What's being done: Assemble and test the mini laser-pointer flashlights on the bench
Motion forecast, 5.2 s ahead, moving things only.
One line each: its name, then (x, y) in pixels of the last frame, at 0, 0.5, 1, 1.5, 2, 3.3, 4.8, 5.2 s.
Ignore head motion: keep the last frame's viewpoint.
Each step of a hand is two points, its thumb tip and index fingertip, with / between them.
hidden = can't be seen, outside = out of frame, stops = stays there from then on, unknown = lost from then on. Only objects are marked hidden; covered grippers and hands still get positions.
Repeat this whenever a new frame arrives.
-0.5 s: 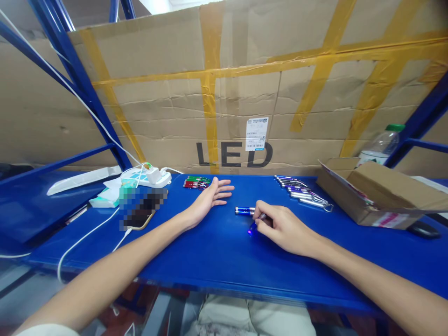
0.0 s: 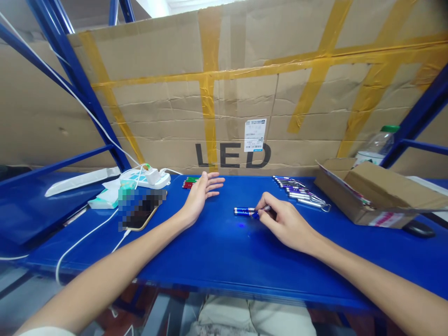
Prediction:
blue mini laser-pointer flashlight: (260, 214) (257, 204) (257, 206) (254, 206) (255, 211) (249, 229) (253, 234) (253, 234)
blue mini laser-pointer flashlight: (246, 214) (246, 214) (246, 214) (246, 214) (246, 214) (246, 214) (266, 196) (261, 202)
left hand: (207, 169)/(221, 173) (206, 170)/(224, 177) (207, 170)/(226, 178) (208, 171)/(228, 182) (207, 170)/(228, 183) (210, 171)/(232, 189) (210, 170)/(227, 180) (211, 172)/(225, 179)
right hand: (258, 211)/(260, 215) (258, 205)/(258, 203) (256, 207)/(246, 206) (255, 208)/(244, 204) (253, 211)/(245, 211) (249, 230)/(243, 225) (261, 199)/(256, 197) (255, 203)/(249, 201)

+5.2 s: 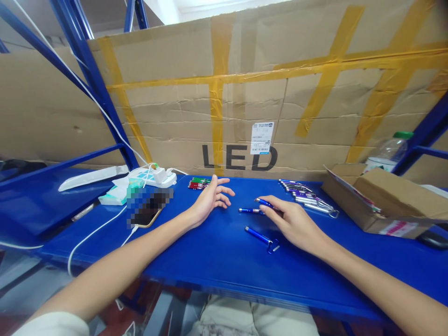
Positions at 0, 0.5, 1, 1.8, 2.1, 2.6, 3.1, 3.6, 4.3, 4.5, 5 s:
blue mini laser-pointer flashlight: (267, 204) (266, 210) (267, 211) (266, 215) (264, 217) (263, 217) (264, 217) (271, 208) stops
left hand: (218, 172)/(232, 180) (217, 172)/(232, 181) (219, 173)/(231, 182) (219, 174)/(231, 180) (219, 173)/(231, 180) (218, 173)/(232, 180) (219, 172)/(235, 178) (217, 171)/(237, 178) (218, 172)/(240, 181) stops
right hand: (261, 205)/(255, 203) (260, 209)/(264, 218) (261, 211)/(262, 216) (260, 215)/(262, 221) (258, 217)/(259, 223) (256, 219)/(253, 223) (259, 218)/(254, 220) (264, 208)/(261, 212) (266, 205)/(263, 211) stops

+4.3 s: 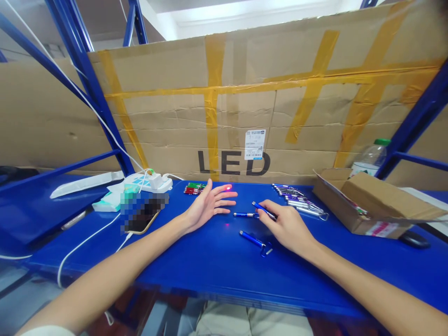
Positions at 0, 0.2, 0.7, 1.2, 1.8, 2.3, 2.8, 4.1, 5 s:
right hand: (258, 209)/(257, 215) (258, 209)/(256, 215) (259, 208)/(257, 214) (258, 209)/(257, 216) (254, 216)/(257, 224) stops

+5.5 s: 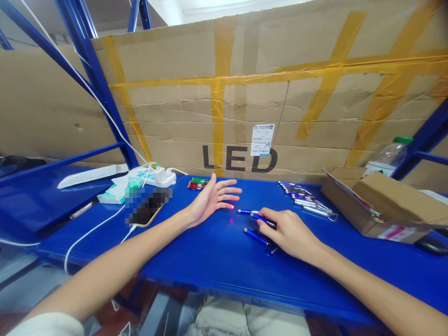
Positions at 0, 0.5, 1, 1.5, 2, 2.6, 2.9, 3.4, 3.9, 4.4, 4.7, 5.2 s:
blue mini laser-pointer flashlight: (264, 219) (264, 220) (264, 219) (267, 214) (267, 214) (267, 212) (268, 211) (269, 212) (268, 210) (268, 211) (262, 217) (259, 219)
left hand: (217, 171)/(239, 182) (217, 171)/(239, 182) (217, 171)/(239, 182) (217, 171)/(239, 182) (217, 171)/(240, 182) (218, 171)/(241, 183) (218, 172)/(241, 184) (219, 171)/(242, 185) (219, 173)/(243, 189) (221, 175)/(247, 198) (221, 175)/(246, 196) (217, 171)/(239, 184)
right hand: (258, 220)/(259, 227) (257, 219)/(259, 226) (257, 219)/(259, 227) (261, 213)/(262, 221) (261, 212)/(263, 220) (261, 211)/(262, 219) (262, 211)/(262, 218) (262, 210)/(263, 218) (263, 209)/(262, 215) (262, 210)/(260, 216) (256, 220)/(253, 222) (255, 220)/(249, 220)

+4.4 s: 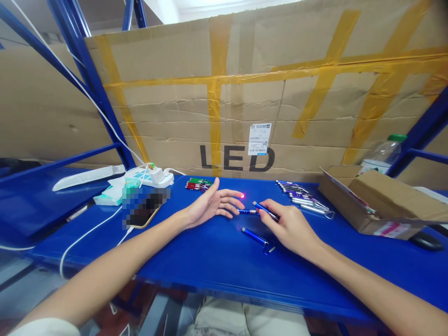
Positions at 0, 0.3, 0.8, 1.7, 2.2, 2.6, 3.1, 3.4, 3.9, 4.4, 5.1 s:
blue mini laser-pointer flashlight: (265, 210) (259, 217) (257, 218) (256, 221) (257, 219) (258, 217) (258, 218) (258, 218) (258, 217) (250, 228) (253, 229)
left hand: (218, 175)/(244, 198) (218, 175)/(243, 195) (214, 172)/(236, 183) (208, 169)/(233, 180) (210, 169)/(234, 181) stops
right hand: (259, 209)/(258, 215) (253, 219)/(251, 222) (252, 220)/(247, 219) (252, 224)/(245, 222) (253, 221)/(246, 221) (254, 220)/(247, 219) (254, 219)/(246, 218) (254, 220)/(245, 218) (253, 218)/(247, 216) (249, 227)/(255, 232) (256, 219)/(254, 222)

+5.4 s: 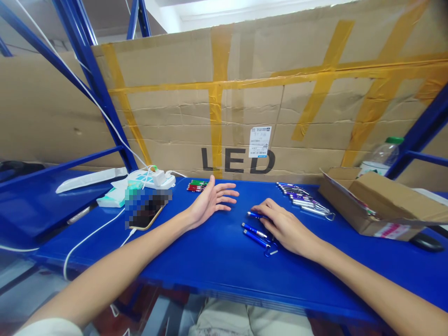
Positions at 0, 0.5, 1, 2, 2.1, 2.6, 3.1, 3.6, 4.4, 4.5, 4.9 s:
blue mini laser-pointer flashlight: (257, 216) (264, 206) (263, 212) (263, 215) (264, 210) (261, 218) (266, 213) (263, 217) (267, 210) (264, 214) (263, 217)
right hand: (262, 217)/(251, 213) (263, 208)/(258, 209) (259, 213)/(255, 214) (259, 215)/(256, 219) (260, 212)/(258, 215) (255, 219)/(251, 222) (260, 212)/(258, 217) (257, 217)/(253, 220) (261, 210)/(257, 213) (259, 213)/(254, 217) (257, 217)/(253, 221)

